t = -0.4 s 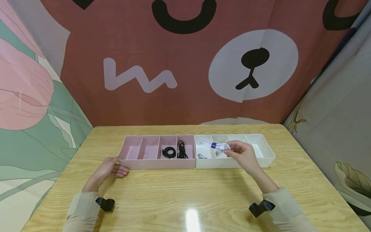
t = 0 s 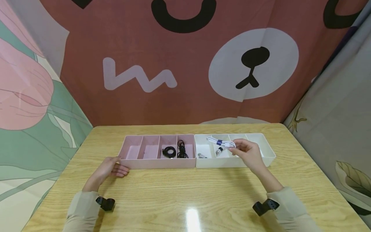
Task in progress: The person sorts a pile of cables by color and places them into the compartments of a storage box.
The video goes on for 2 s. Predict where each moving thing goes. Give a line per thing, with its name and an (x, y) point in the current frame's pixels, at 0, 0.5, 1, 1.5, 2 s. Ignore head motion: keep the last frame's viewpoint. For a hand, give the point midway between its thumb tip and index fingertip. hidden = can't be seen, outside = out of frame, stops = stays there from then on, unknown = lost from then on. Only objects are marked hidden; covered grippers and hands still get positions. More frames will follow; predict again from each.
white coiled cable with blue strap: (221, 142) (227, 140) (236, 137) (243, 136) (246, 139)
right hand: (232, 146) (238, 145) (246, 142) (252, 141) (254, 144)

